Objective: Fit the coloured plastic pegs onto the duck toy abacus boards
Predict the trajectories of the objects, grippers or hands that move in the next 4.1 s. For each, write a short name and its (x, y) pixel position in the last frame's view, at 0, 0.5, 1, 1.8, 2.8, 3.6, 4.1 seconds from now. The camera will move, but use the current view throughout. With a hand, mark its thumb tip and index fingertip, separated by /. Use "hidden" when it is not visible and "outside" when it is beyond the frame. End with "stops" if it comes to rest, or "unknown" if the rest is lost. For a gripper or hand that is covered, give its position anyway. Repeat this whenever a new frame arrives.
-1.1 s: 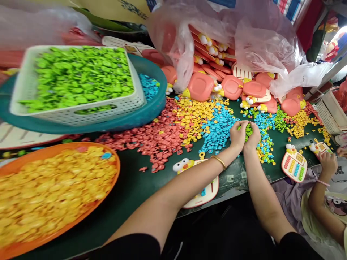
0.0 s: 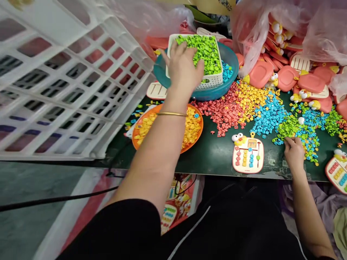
duck toy abacus board: (248, 155) (251, 154) (252, 154) (254, 154) (254, 154) (255, 159) (253, 158)
left hand: (215, 63)/(203, 54) (261, 169)/(260, 161) (264, 169)/(262, 155) (264, 169)/(263, 139) (263, 169)/(263, 141) (265, 179)/(262, 157) (263, 178)/(262, 158)
right hand: (286, 142)/(282, 139) (260, 144)/(256, 144) (274, 139)/(270, 142) (264, 149)/(258, 148) (264, 146)/(257, 143) (284, 147)/(282, 145) (301, 151)/(298, 151)

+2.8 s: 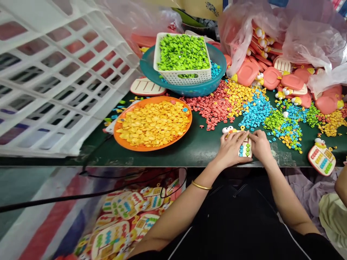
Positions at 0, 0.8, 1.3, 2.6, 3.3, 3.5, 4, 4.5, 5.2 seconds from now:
duck toy abacus board: (241, 146) (242, 151) (241, 150) (240, 154) (220, 159) hidden hidden hidden hidden
duck toy abacus board: (293, 82) (293, 82) (293, 82) (293, 82) (293, 82) (288, 81) (276, 98) (233, 153) (235, 155)
left hand: (250, 159)/(249, 132) (252, 167)/(249, 148) (250, 167)/(248, 148) (234, 145)/(225, 135) (211, 150)/(205, 135) unknown
right hand: (250, 138)/(244, 136) (269, 137)/(267, 136) (285, 141)/(283, 142) (249, 141)/(248, 142) (242, 137)/(239, 133) (274, 89)/(279, 86) (271, 93)/(274, 86) (232, 125)/(230, 126) (230, 135)/(224, 136)

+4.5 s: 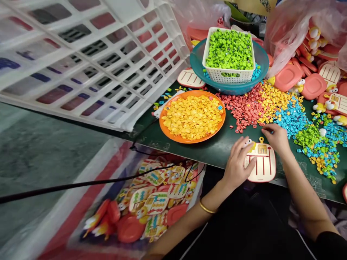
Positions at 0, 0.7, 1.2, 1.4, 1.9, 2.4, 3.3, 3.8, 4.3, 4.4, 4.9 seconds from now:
left hand: (256, 159)/(255, 144) (259, 168)/(260, 148) (258, 166)/(258, 156) (259, 166)/(257, 158) (257, 164)/(255, 161) (256, 164)/(259, 154) (258, 163)/(264, 154) (259, 163)/(263, 155) (258, 163)/(262, 154) (258, 164)/(265, 155) (257, 162)/(257, 156)
right hand: (264, 131)/(262, 131) (261, 142)/(255, 141) (274, 144)/(270, 146) (272, 144)/(269, 145) (260, 139)/(256, 137) (274, 134)/(272, 132) (270, 140)/(267, 138) (272, 145)/(267, 143) (269, 138)/(264, 136) (271, 123)/(270, 123) (274, 145)/(271, 146)

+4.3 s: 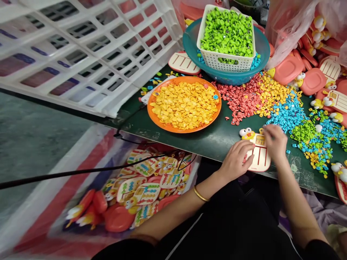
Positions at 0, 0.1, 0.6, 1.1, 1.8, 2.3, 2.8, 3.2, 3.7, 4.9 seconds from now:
left hand: (253, 156)/(257, 148) (252, 157)/(260, 148) (251, 155)/(252, 149) (256, 158)/(257, 147) (256, 157)/(253, 148) (255, 157)/(253, 148) (255, 157)/(264, 146) (256, 156)/(255, 149) (255, 157)/(259, 145) (257, 155)/(258, 146)
right hand: (265, 131)/(260, 129) (268, 117)/(266, 116) (269, 139)/(266, 140) (260, 115)/(258, 115) (268, 136)/(264, 135) (263, 137)/(259, 134) (267, 134)/(265, 133) (264, 137)/(259, 135) (268, 125)/(267, 127) (266, 125)/(263, 126)

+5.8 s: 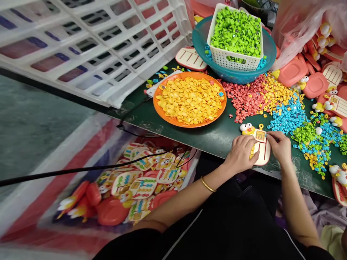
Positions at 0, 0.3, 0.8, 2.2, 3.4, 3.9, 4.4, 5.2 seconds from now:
duck toy abacus board: (257, 147) (256, 146) (258, 146) (260, 145) (258, 144) (264, 144) stops
left hand: (259, 152)/(259, 143) (260, 152)/(257, 143) (260, 152)/(270, 144) (263, 155)/(262, 151) (265, 154)/(268, 143) (269, 153)/(276, 146) (271, 155)/(270, 140) (271, 161)/(277, 141)
right hand: (269, 133)/(266, 132) (266, 145)/(259, 141) (271, 134)/(268, 134) (268, 147)/(263, 146) (271, 134)/(268, 134) (298, 137)/(295, 137) (273, 140)/(269, 140) (275, 137)/(273, 137)

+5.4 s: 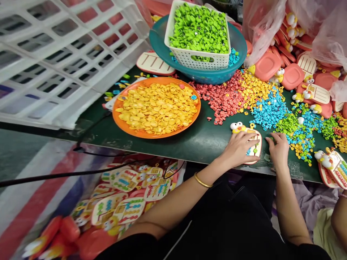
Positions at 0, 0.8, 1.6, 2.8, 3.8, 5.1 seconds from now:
duck toy abacus board: (248, 144) (249, 145) (248, 145) (246, 149) (246, 155) hidden
left hand: (258, 160)/(260, 141) (261, 160)/(261, 133) (263, 157)/(261, 138) (250, 139)/(246, 134) (243, 143)/(237, 127) (220, 157)/(231, 147)
right hand: (268, 137)/(266, 136) (273, 132)/(269, 132) (276, 141)/(272, 139) (258, 144)/(256, 143) (262, 148)/(261, 149) unknown

